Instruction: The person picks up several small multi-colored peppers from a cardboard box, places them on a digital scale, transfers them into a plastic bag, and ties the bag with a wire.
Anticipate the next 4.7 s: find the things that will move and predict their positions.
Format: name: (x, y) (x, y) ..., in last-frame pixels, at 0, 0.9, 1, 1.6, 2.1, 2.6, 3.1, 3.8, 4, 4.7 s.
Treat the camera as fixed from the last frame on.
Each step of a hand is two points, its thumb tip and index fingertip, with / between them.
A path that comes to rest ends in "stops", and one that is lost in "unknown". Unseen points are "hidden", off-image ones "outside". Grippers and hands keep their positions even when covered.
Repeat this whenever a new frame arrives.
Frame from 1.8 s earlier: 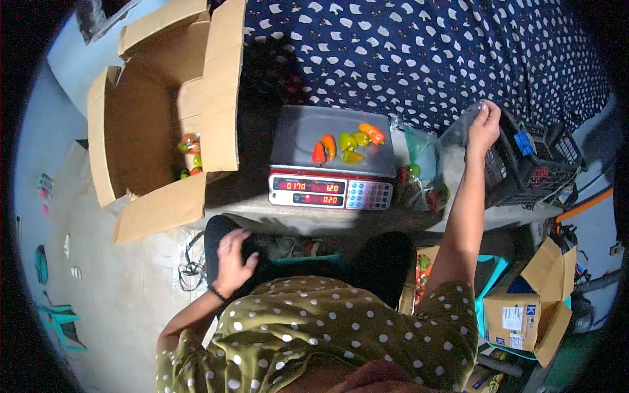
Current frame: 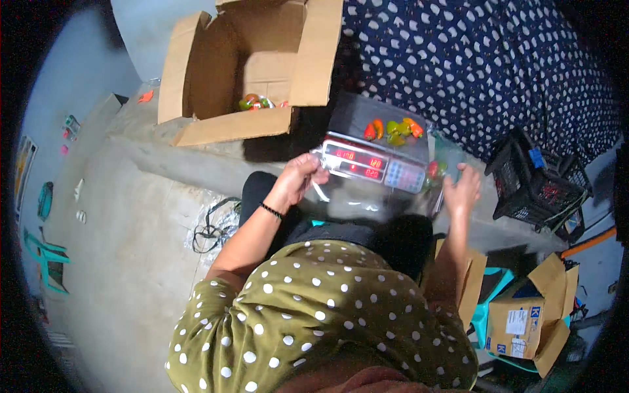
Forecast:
clear plastic bag: (356, 187) (339, 185) (336, 182) (342, 178) (346, 188) (331, 176) (336, 172) (334, 163) (336, 169) (307, 173)
left hand: (318, 160)/(320, 164) (318, 156)/(319, 174) (310, 150)/(310, 174) (323, 151)/(333, 155) (333, 166)/(345, 167) (330, 147)/(342, 159) (334, 164)/(327, 164) (327, 161)/(333, 169) (323, 167)/(329, 171) (269, 158)/(296, 151)
right hand: (443, 172)/(455, 165) (339, 157)/(337, 161) (338, 151)/(339, 156) (312, 164)/(311, 162) (314, 150)/(321, 149) (348, 127)/(352, 141) (356, 158)/(358, 141) (328, 182)/(332, 177) (337, 175)/(339, 175) (399, 160)/(401, 156)

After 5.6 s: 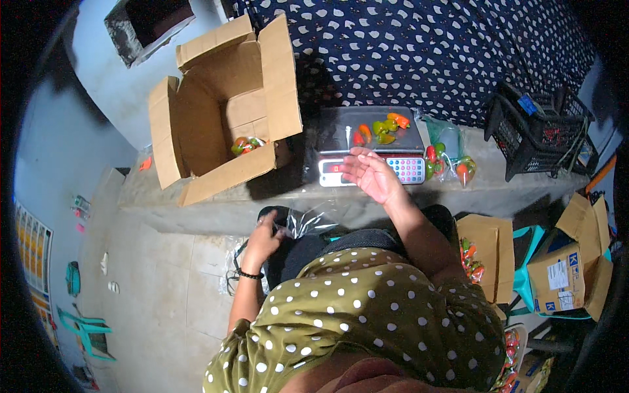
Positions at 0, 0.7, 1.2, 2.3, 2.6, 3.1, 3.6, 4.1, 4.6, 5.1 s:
clear plastic bag: (319, 192) (354, 191) (389, 216) (369, 197) (356, 192) (361, 195) (361, 192) (355, 196) (359, 209) (345, 190)
left hand: (278, 230)/(274, 213) (348, 148)/(343, 149) (363, 238)/(368, 241) (349, 171)/(344, 165) (342, 173)/(343, 174) (335, 175)/(335, 172) (334, 173)/(331, 180) (338, 170)/(337, 178) (331, 168)/(336, 169) (332, 173)/(341, 174)
right hand: (363, 157)/(353, 151) (383, 148)/(378, 137) (401, 192)/(404, 190) (353, 181)/(352, 169) (361, 170)/(356, 162) (358, 172)/(356, 172) (357, 174)/(357, 173) (347, 171)/(346, 174) (329, 191)/(331, 187) (335, 155)/(342, 160)

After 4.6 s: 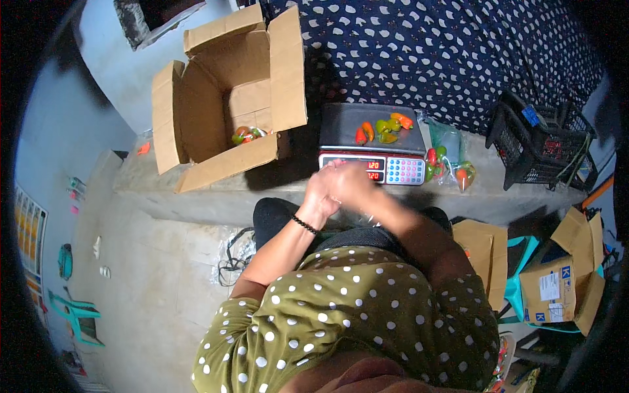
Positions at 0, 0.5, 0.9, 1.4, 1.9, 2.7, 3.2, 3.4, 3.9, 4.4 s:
clear plastic bag: (356, 206) (343, 186) (347, 200) (359, 202) (345, 192) (352, 193) (351, 182) (352, 179) (343, 185) (341, 195)
left hand: (330, 163)/(335, 165) (331, 168)/(339, 170) (323, 167)/(328, 175) (318, 165)/(324, 190) (324, 170)/(331, 164) (327, 167)/(336, 175) (338, 161)/(339, 153) (337, 164)/(330, 164) (338, 181)/(329, 182) (321, 174)/(319, 176)
right hand: (326, 187)/(329, 183) (334, 150)/(341, 156) (309, 200)/(304, 195) (337, 154)/(341, 159) (351, 171)/(349, 176) (335, 146)/(345, 148) (359, 155)/(357, 154) (362, 134)/(359, 121) (339, 172)/(337, 176) (350, 175)/(349, 179)

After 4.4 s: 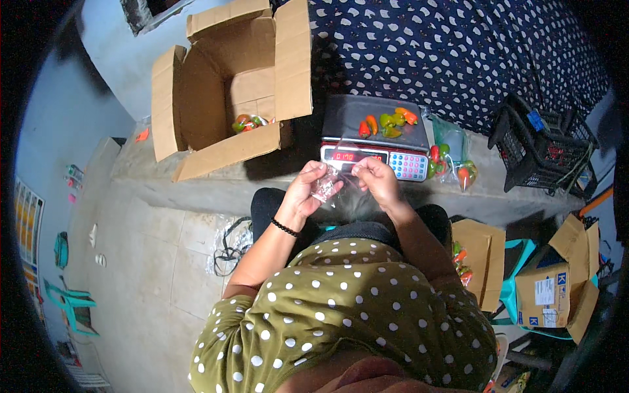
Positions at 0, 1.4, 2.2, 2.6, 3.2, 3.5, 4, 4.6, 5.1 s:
clear plastic bag: (344, 189) (359, 182) (344, 196) (356, 194) (362, 172) (355, 133) (355, 117) stops
left hand: (325, 166)/(322, 168) (323, 180)/(327, 183) (322, 173)/(325, 177) (350, 204)/(348, 194) (346, 184)/(357, 171) (338, 144)/(342, 129) (336, 123)/(336, 111) (338, 119)/(340, 104) (339, 123)/(340, 104)
right hand: (355, 168)/(354, 172) (375, 161)/(369, 165) (348, 205)/(341, 192) (370, 174)/(365, 171) (378, 165)/(373, 155) (382, 128)/(377, 114) (386, 133)/(388, 120) (392, 125)/(390, 112) (392, 129)/(397, 126)

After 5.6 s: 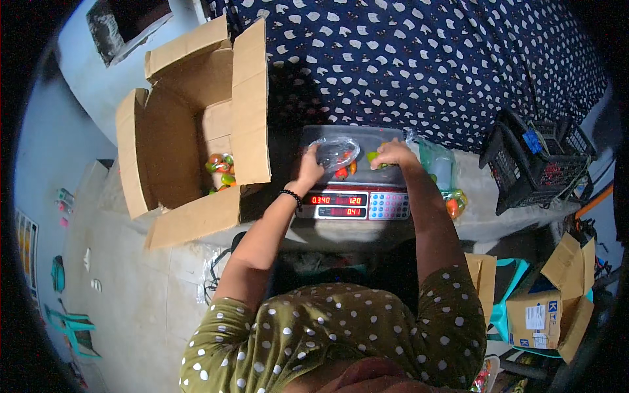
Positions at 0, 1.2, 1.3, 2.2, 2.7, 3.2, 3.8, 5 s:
clear plastic bag: (335, 153) (319, 149) (326, 144) (355, 163) (343, 158) (342, 120) (355, 128) (346, 150)
handful of green and orange peppers: (377, 158) (322, 149) (325, 150) (357, 172) (347, 171) (343, 165) (338, 157) (329, 166)
pair of red and orange peppers: (345, 169) (345, 169) (345, 169) (356, 143) (344, 156) hidden hidden (326, 153)
left hand: (319, 165)/(319, 145) (302, 152)/(301, 128) (309, 151)/(306, 129) (341, 145)/(356, 121) (328, 141)/(337, 118) (321, 113)/(326, 97) (341, 105)/(346, 83) (153, 138)/(160, 128)
right hand: (377, 168)/(380, 156) (321, 147)/(313, 126) (333, 147)/(333, 132) (352, 124)/(343, 128) (344, 143)/(338, 143) (357, 116)/(353, 119) (355, 121)/(371, 108) (421, 193)/(435, 177)

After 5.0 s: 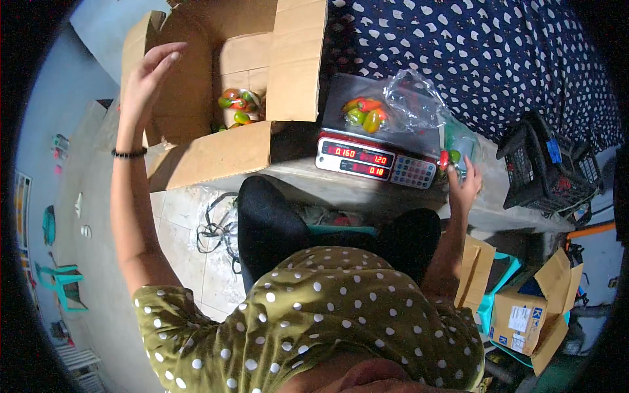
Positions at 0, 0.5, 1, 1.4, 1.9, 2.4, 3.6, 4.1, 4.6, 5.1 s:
clear plastic bag: (391, 106) (391, 106) (391, 106) (391, 106) (391, 106) (391, 106) (391, 107) (357, 109) stops
small green pepper: hidden hidden hidden (227, 103) (226, 103) (225, 107) (398, 95) (354, 127) stops
left hand: (172, 56)/(182, 47) (217, 62)/(218, 57) (222, 92)/(224, 89) (219, 134)/(218, 135) (224, 127)/(220, 128) (217, 98)/(221, 102) (317, 165)/(320, 156) (288, 200)/(287, 192) (297, 204)/(297, 197) (305, 118)/(310, 116)
right hand: (450, 168)/(466, 156) (439, 208)/(443, 211) (437, 210)/(444, 214) (444, 214)/(444, 219) (445, 215)/(445, 219) (430, 199)/(430, 197) (400, 94)/(401, 84) (467, 155)/(477, 147) (428, 207)/(438, 202) (429, 208)/(441, 203)

